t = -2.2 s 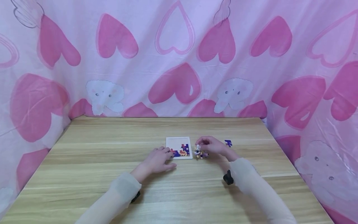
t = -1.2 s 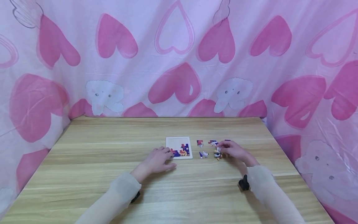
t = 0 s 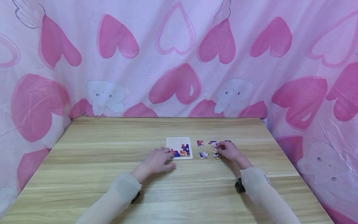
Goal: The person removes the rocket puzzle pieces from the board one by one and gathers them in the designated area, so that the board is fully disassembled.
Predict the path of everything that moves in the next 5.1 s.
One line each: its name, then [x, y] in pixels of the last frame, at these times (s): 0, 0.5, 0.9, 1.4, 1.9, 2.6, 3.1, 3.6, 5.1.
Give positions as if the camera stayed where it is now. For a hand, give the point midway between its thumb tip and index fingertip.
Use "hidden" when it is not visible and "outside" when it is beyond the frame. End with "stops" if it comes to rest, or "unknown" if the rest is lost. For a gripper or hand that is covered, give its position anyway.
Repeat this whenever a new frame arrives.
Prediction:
purple and red edge puzzle piece: [186, 147] [186, 147] [186, 147] [186, 147] [186, 147] [186, 147] [187, 145] [204, 148] [232, 154]
left hand: [176, 162] [176, 162] [177, 161] [182, 163] stops
right hand: [218, 151] [209, 147] [189, 147] [185, 149] [185, 150] [187, 146] [188, 144] [207, 146] [234, 153]

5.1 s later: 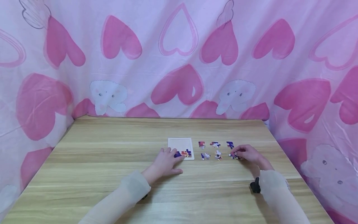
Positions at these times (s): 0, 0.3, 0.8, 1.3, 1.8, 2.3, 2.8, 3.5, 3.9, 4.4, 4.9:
blue and red corner puzzle piece: hidden hidden hidden [173, 153] [173, 153] [174, 153] [173, 154] [174, 153] [176, 150] [178, 146] [193, 155]
left hand: [185, 166] [185, 166] [185, 166] [178, 162] [175, 163] [174, 164] [172, 165] [172, 164] [178, 165] stops
right hand: [236, 154] [236, 155] [234, 153] [206, 148] [181, 150] [177, 153] [174, 153] [176, 151] [177, 148] [180, 144] [193, 152]

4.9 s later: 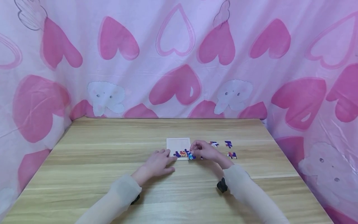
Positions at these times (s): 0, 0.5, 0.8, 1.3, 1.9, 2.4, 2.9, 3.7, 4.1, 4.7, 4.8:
blue and red corner puzzle piece: [191, 155] [203, 164] [206, 167] stops
right hand: [192, 152] [203, 161] [206, 163] [207, 165] [201, 158] [182, 152] [181, 155] [182, 156] [183, 155] [184, 150] [184, 150]

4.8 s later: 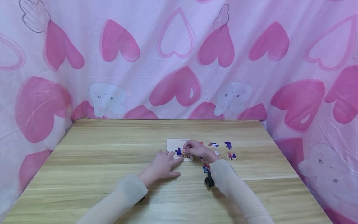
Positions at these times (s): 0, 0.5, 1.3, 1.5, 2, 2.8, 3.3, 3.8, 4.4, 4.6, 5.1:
purple puzzle piece with orange flame: [180, 151] [187, 148] [218, 167] stops
purple and yellow corner puzzle piece: [187, 156] [187, 156] [187, 156] [187, 156] [187, 156] [187, 156] [187, 156] [186, 154] [187, 154] [187, 153] [200, 158]
right hand: [184, 151] [191, 147] [223, 165] [224, 166] [224, 166] [217, 159] [189, 153] [186, 154] [187, 154] [187, 153] [201, 156]

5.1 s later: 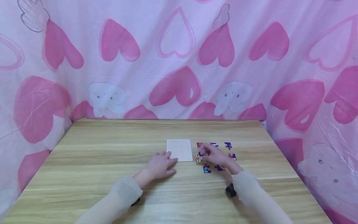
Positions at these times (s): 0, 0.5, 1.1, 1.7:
purple and yellow corner puzzle piece: [200, 158] [222, 162] [235, 165] [236, 166]
right hand: [200, 156] [225, 162] [238, 164] [238, 165]

